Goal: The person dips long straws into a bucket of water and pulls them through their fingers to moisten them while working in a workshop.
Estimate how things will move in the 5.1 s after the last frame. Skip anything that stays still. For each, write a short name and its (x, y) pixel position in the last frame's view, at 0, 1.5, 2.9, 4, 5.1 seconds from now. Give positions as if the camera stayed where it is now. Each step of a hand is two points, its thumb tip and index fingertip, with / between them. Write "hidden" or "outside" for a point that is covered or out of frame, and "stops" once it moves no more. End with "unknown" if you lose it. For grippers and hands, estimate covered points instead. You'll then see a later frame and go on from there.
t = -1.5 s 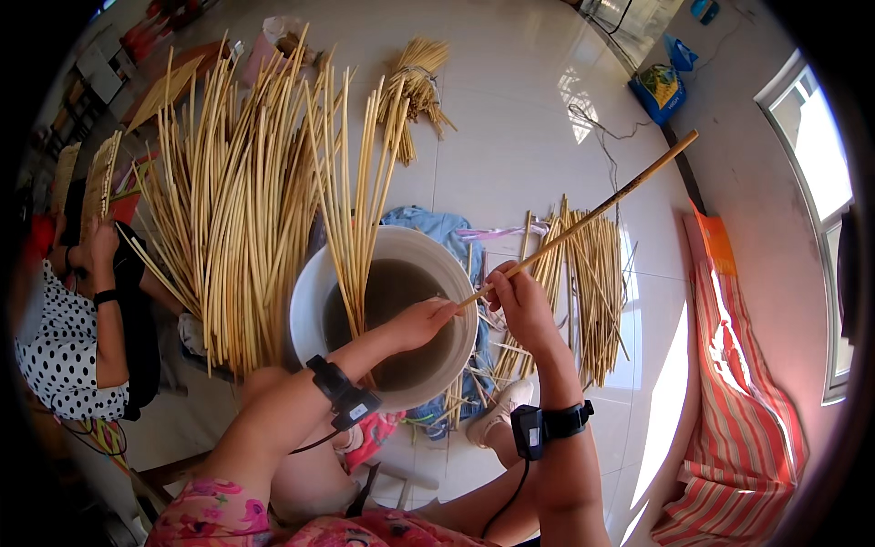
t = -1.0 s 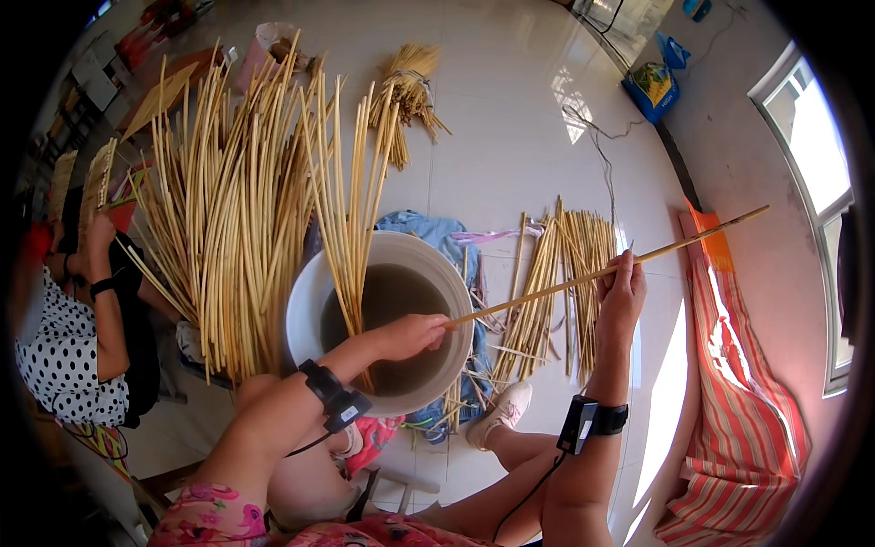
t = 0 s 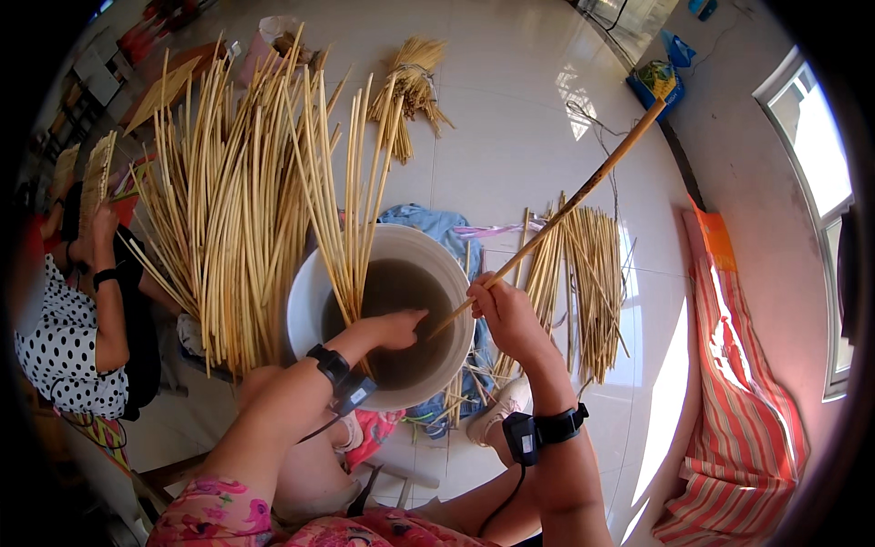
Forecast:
long tan straw: (544, 231) (580, 268) (195, 205) hidden hidden
long tan straw: hidden hidden hidden (379, 216) (493, 267)
left hand: (420, 334)/(426, 322) (441, 320)/(447, 321) (202, 261)/(195, 266) (386, 267)/(377, 253) (448, 299)/(436, 291)
right hand: (482, 287)/(480, 292) (603, 248)/(589, 267) (564, 244)/(543, 247) (528, 258)/(515, 274) (488, 268)/(489, 263)

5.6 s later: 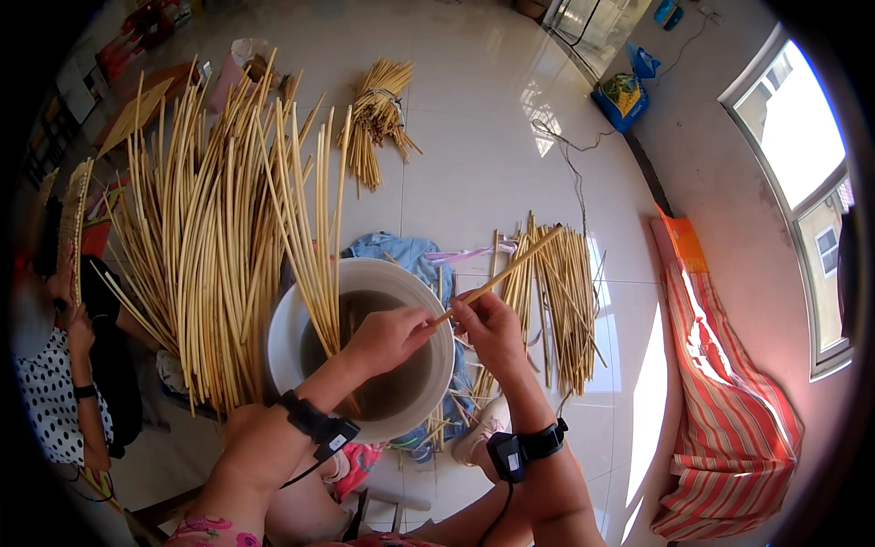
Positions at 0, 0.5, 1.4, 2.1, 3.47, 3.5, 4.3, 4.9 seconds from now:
long tan straw: (472, 297) (506, 296) (483, 295) (544, 309) (507, 287) (507, 287) (513, 276) (511, 274)
left hand: (430, 329)/(427, 318) (376, 328)/(368, 325) (393, 340)/(391, 337) (416, 353)/(432, 351) (433, 344)/(453, 342) (432, 342)/(449, 342) (424, 339)/(432, 339) (425, 333)/(439, 337)
right hand: (461, 302)/(460, 302) (521, 283)/(518, 284) (476, 302)/(473, 301) (628, 272)/(615, 279) (516, 276)/(502, 284) (513, 277)/(500, 285) (497, 286)/(484, 291) (488, 289)/(475, 294)

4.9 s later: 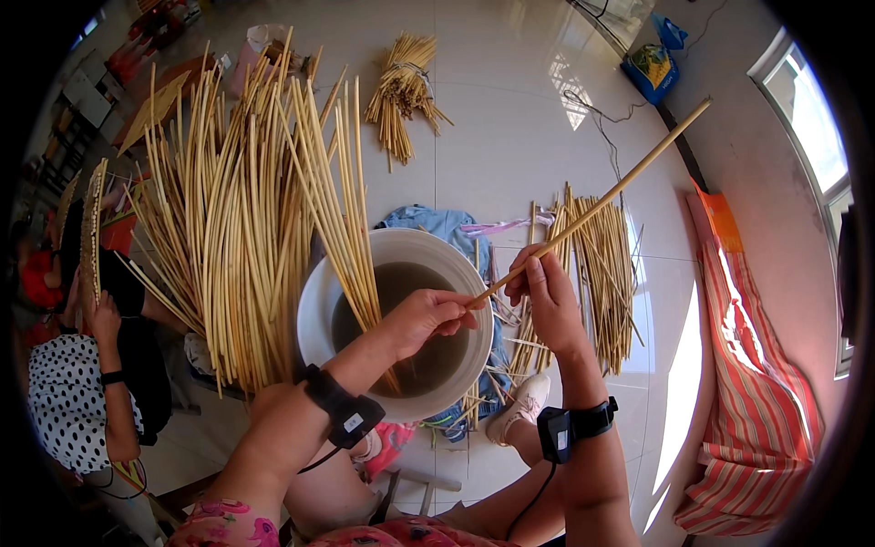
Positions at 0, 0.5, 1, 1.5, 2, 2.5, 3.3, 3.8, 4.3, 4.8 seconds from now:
long tan straw: (554, 243) (557, 243) (556, 246) (555, 240) (541, 244) (577, 265) (581, 254) (584, 257) (588, 267) (591, 259)
left hand: (463, 307)/(478, 311) (462, 306)/(475, 307) (416, 288)/(406, 283) (421, 312)/(426, 315) (477, 308)/(478, 322) (474, 335)/(487, 336) (464, 317)/(472, 323) (466, 319)/(475, 325) (466, 333)/(492, 324) (463, 317)/(475, 327)
right hand: (531, 259)/(516, 265) (530, 261)/(516, 266) (513, 272)/(508, 278) (499, 281)/(495, 285) (510, 268)/(501, 279) (596, 243)/(581, 258) (576, 250)/(559, 264) (581, 250)/(566, 264) (607, 248)/(592, 263) (595, 248)/(579, 262)

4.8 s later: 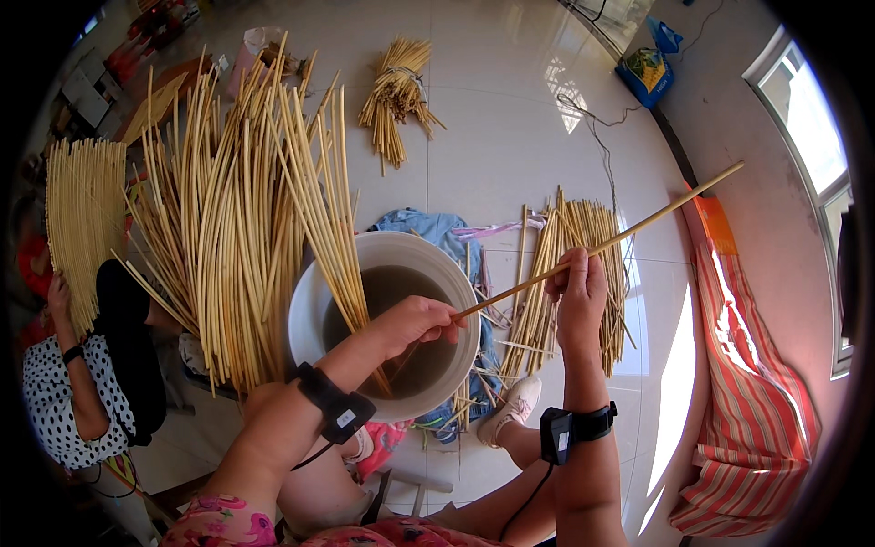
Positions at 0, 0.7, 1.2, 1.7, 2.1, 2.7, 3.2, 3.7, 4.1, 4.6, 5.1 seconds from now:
long tan straw: (577, 261) (576, 269) (579, 265) (581, 254) (567, 243) (497, 266) (540, 243) (565, 245) (490, 292) (491, 297) (467, 289)
left hand: (450, 318)/(463, 328) (446, 333)/(475, 325) (449, 321)/(465, 325) (451, 318)/(458, 329) (431, 333)/(436, 322) (446, 301)/(451, 312) (448, 314)/(439, 313) (396, 349)/(398, 335) (444, 330)/(447, 324) (404, 328)/(406, 317) (464, 292)/(473, 296)
right hand: (581, 250)/(564, 264) (598, 247)/(584, 263) (592, 246)/(579, 268) (572, 248)/(562, 264) (546, 257)/(540, 260) (470, 296)/(469, 291) (505, 260)/(503, 265) (525, 272)/(521, 272) (491, 285)/(492, 274) (527, 269)/(519, 275) (480, 286)/(471, 288)

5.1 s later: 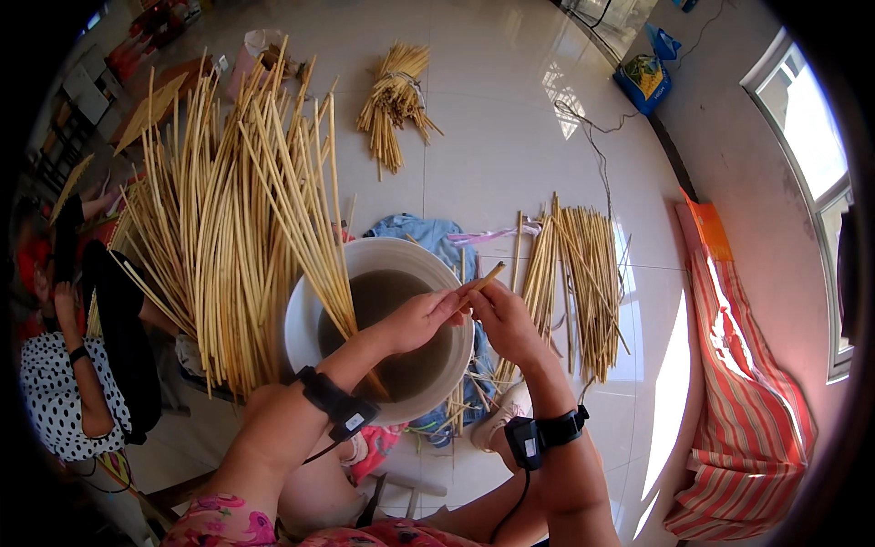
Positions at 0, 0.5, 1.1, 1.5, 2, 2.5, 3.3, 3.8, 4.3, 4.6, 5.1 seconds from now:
long tan straw: (461, 295) (532, 294) (563, 301) (397, 179) (343, 168) (545, 247) (560, 249) (579, 285) (574, 280) (568, 270) (568, 277)
left hand: (457, 298)/(466, 302) (448, 328)/(435, 332) (397, 303)/(392, 310) (455, 300)/(459, 272) (387, 235)/(395, 245) (426, 314)/(428, 304) (447, 313)/(451, 322) (429, 335)/(456, 326) (449, 327)/(436, 344) (451, 326)/(435, 347) (444, 334)/(460, 327)
right hand: (473, 292)/(465, 294) (628, 251)/(604, 261) (714, 317)/(701, 306) (586, 278)/(568, 269) (441, 293)/(423, 314) (509, 261)/(499, 271) (534, 258)/(520, 267) (633, 258)/(620, 267) (617, 256)/(603, 267) (596, 253)/(579, 264) (607, 254)/(591, 264)

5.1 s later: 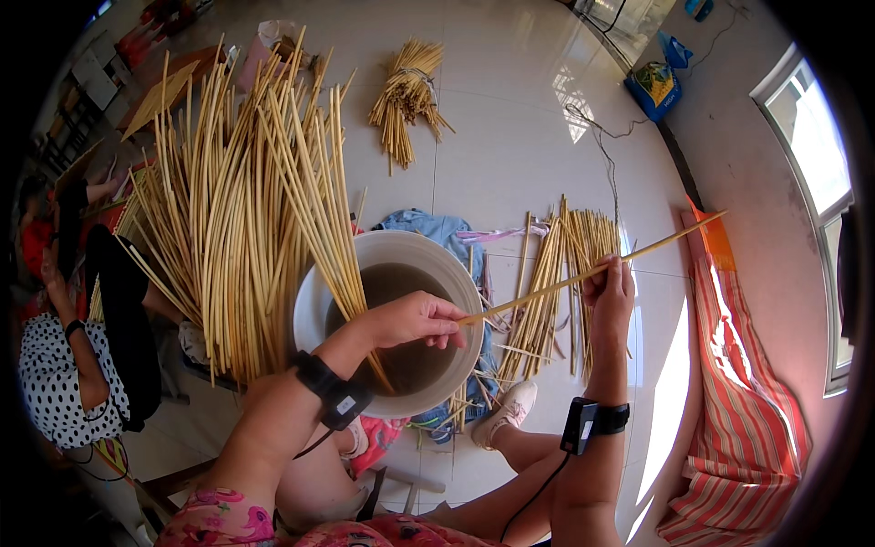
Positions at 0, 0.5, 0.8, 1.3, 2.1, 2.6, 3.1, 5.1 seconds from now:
long tan straw: (580, 278) (576, 265) (577, 267) (556, 255) (611, 282) (590, 259) (364, 105) hidden
left hand: (455, 329)/(470, 323) (418, 318)/(414, 302) (404, 307)/(400, 310) (472, 301)/(462, 322) (444, 304)/(431, 314) (466, 341)/(467, 316) (349, 222)/(334, 231) (416, 269)/(406, 269)
right hand: (618, 256)/(602, 266) (556, 267)/(545, 275) (519, 281)/(513, 286) (512, 274)/(501, 287) (655, 266)/(635, 278) (569, 264)/(560, 274) (583, 252)/(564, 249) (485, 285)/(484, 293)

